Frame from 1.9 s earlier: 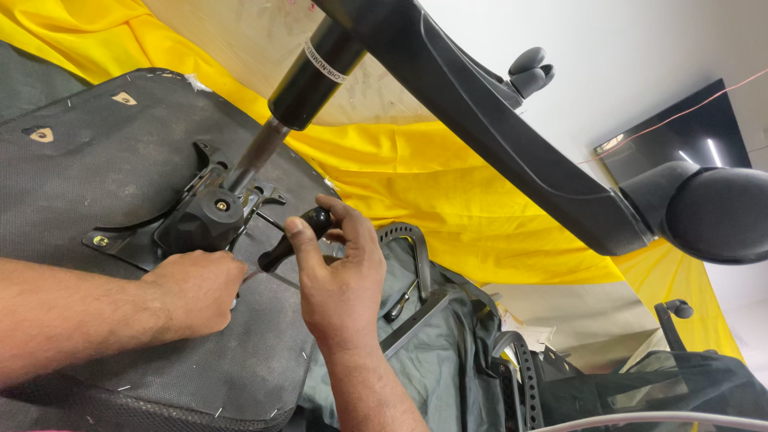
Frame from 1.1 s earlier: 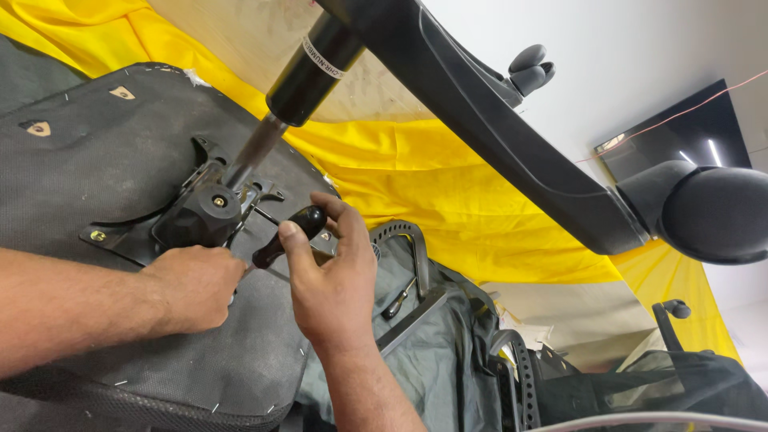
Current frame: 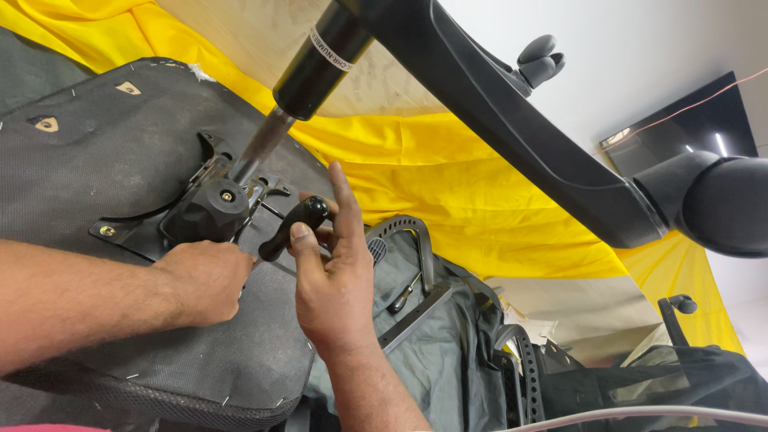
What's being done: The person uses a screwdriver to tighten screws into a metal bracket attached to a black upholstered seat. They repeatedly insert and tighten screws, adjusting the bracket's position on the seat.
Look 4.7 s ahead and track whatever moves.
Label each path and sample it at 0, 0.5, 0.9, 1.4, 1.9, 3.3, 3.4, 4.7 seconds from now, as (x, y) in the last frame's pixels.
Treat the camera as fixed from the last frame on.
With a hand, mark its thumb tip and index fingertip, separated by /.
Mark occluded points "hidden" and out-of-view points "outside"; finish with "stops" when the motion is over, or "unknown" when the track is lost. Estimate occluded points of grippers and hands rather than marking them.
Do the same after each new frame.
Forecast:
large black-handled screwdriver: (284, 236) (286, 237) (292, 239) (289, 236) (285, 235) (289, 237) (289, 235) (315, 285)
left hand: (225, 289)/(241, 278) (225, 289)/(243, 272) (225, 290)/(244, 278) (228, 288)/(242, 277) (230, 285)/(241, 277) (227, 285)/(244, 277) (226, 285)/(245, 275) (243, 291)/(234, 279)
right hand: (296, 229)/(331, 172) (281, 220)/(313, 193) (298, 230)/(318, 190) (280, 223)/(318, 194) (287, 228)/(305, 188) (282, 239)/(316, 198) (280, 234)/(316, 193) outside/(743, 134)

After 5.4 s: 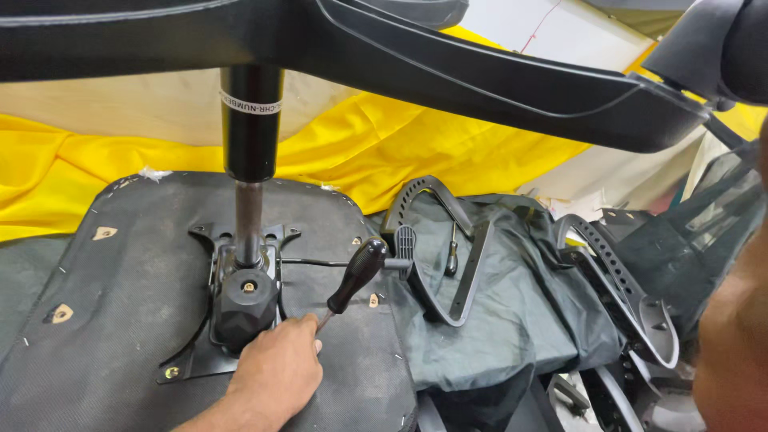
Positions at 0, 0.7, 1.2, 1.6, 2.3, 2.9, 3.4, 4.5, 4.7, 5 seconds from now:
large black-handled screwdriver: (348, 286) (364, 283) (339, 286) (334, 294) (331, 301) (348, 292) (348, 294) (325, 335) (331, 333) (347, 367)
black chair seat with bracket and wheeled base: (228, 306) (228, 306) (228, 306) (228, 306) (228, 306) (218, 346) (281, 337) (201, 401) stops
black tension knob: (246, 302) (246, 302) (246, 302) (246, 302) (246, 302) (237, 303) (299, 291) (262, 291) (261, 292) (269, 295)
left hand: (319, 345)/(310, 339) (333, 349)/(322, 342) (331, 354)/(322, 338) (330, 355)/(317, 342) (327, 358)/(310, 354) (276, 354)/(242, 358) (299, 337)/(277, 266) (273, 321)/(256, 279) (279, 327)/(258, 289) (293, 321)/(264, 292)
right hand: outside outside (355, 300)/(368, 229) (343, 294)/(331, 252) (335, 325)/(333, 269) (335, 286)/(351, 217) (328, 273)/(349, 241) (277, 353)/(267, 298) (280, 353)/(272, 319) (289, 356)/(276, 331)

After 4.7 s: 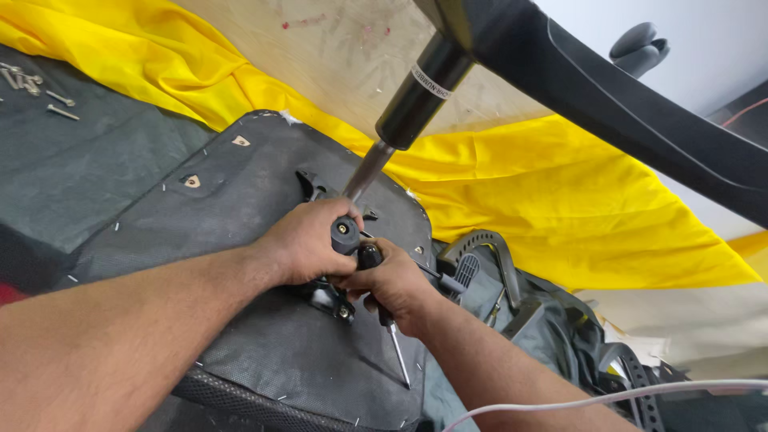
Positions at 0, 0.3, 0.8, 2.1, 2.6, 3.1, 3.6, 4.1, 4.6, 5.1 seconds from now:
large black-handled screwdriver: (382, 300) (371, 339) (359, 357) (349, 354) (349, 357) (349, 376) (359, 367) (358, 383) (366, 387) (352, 387)
black tension knob: (343, 234) (349, 241) (353, 239) (349, 238) (352, 236) (358, 233) stops
left hand: (350, 265)/(353, 227) (363, 268)/(357, 231) (370, 251)/(360, 226) (363, 261)/(366, 242) (377, 254)/(367, 229) (375, 245)/(370, 232) (371, 265)/(383, 230) (372, 248)/(369, 236) (373, 272)/(377, 226) (382, 244)/(370, 228)
right hand: (338, 285)/(343, 257) (336, 295)/(337, 270) (327, 293)/(332, 273) (312, 281)/(325, 267) (318, 286)/(337, 264) (329, 288)/(345, 260) (314, 280)/(342, 266) (333, 285)/(338, 272) (314, 279)/(342, 272) (326, 283)/(343, 263)

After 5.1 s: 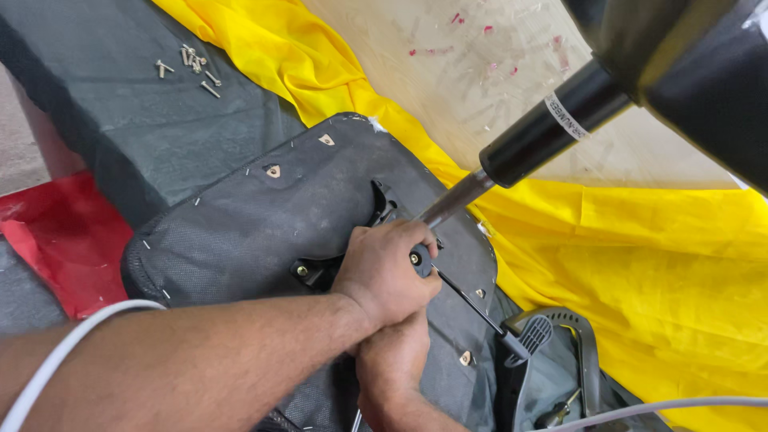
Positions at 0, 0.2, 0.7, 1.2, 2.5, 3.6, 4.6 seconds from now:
large black-handled screwdriver: (356, 419) (356, 428) outside (358, 424) (346, 395) (322, 396) (464, 388)
black chair seat with bracket and wheeled base: (330, 270) (330, 270) (330, 270) (330, 270) (351, 266) (337, 287) (387, 312)
black tension knob: (418, 260) (416, 271) (421, 271) (423, 265) (415, 304) (421, 315) (466, 295)
left hand: (436, 279)/(429, 259) (429, 305)/(435, 270) (425, 298)/(429, 276) (423, 309)/(437, 279) (439, 243)/(459, 204) (506, 273)/(498, 261) (518, 224)/(497, 207)
right hand: (367, 298)/(391, 286) (358, 295)/(392, 297) (360, 297)/(393, 303) (358, 285)/(393, 289) (376, 304)/(408, 322) (390, 302)/(387, 323) (485, 308)/(465, 306)

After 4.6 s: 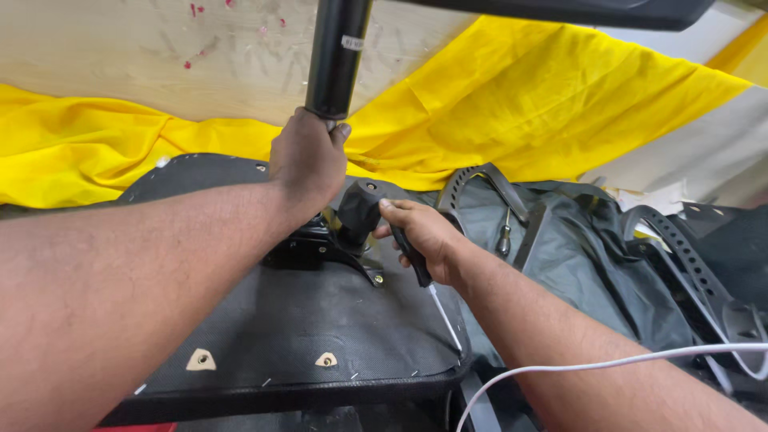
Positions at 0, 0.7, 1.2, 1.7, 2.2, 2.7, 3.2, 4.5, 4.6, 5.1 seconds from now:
large black-handled screwdriver: (415, 264) (356, 239) (236, 276) (181, 279) (184, 277) (221, 246) (266, 189) (255, 184) (256, 185) (241, 193)
black chair seat with bracket and wheeled base: (306, 270) (267, 258) (258, 253) (237, 246) (242, 257) stops
black tension knob: (362, 206) (345, 193) stops
silver screw: hidden hidden hidden hidden (10, 289) (3, 296) outside (227, 268) stops
left hand: (342, 124)/(319, 125) (322, 131)/(300, 128) (204, 192)/(210, 180) outside (12, 296)/(8, 287) outside outside (218, 274)/(224, 268) stops
right hand: (378, 202)/(369, 214) (333, 246)/(362, 234) (229, 294)/(232, 270) (144, 292)/(190, 286) (143, 286)/(190, 284) (201, 270)/(219, 237) (257, 166)/(290, 146) (229, 195)/(251, 177) (230, 194)/(251, 176) (221, 207)/(237, 182)

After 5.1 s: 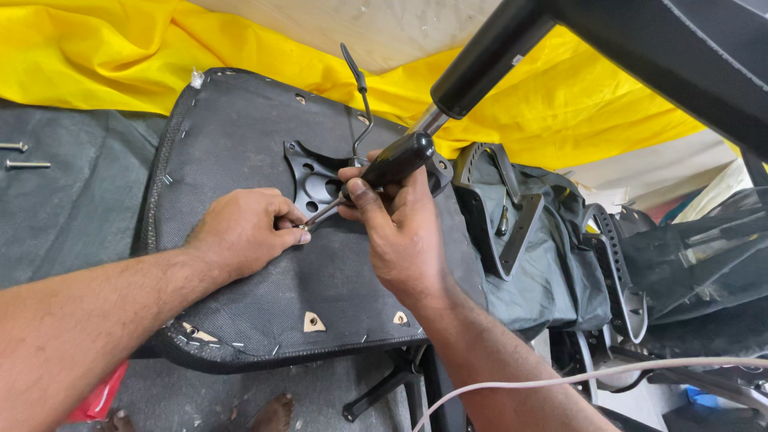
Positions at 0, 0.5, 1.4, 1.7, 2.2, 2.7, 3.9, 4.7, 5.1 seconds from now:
large black-handled screwdriver: (378, 174) (367, 161) (359, 147) (362, 160) (348, 158) (354, 149) (331, 150) (351, 148) (358, 153)
right hand: (357, 185)/(370, 158) (338, 170)/(355, 153) (319, 165)/(331, 135) (318, 180)/(341, 169) (310, 184)/(332, 170) (320, 180)/(347, 165) (314, 180)/(314, 140) (314, 164)/(331, 128) (326, 170)/(342, 157)

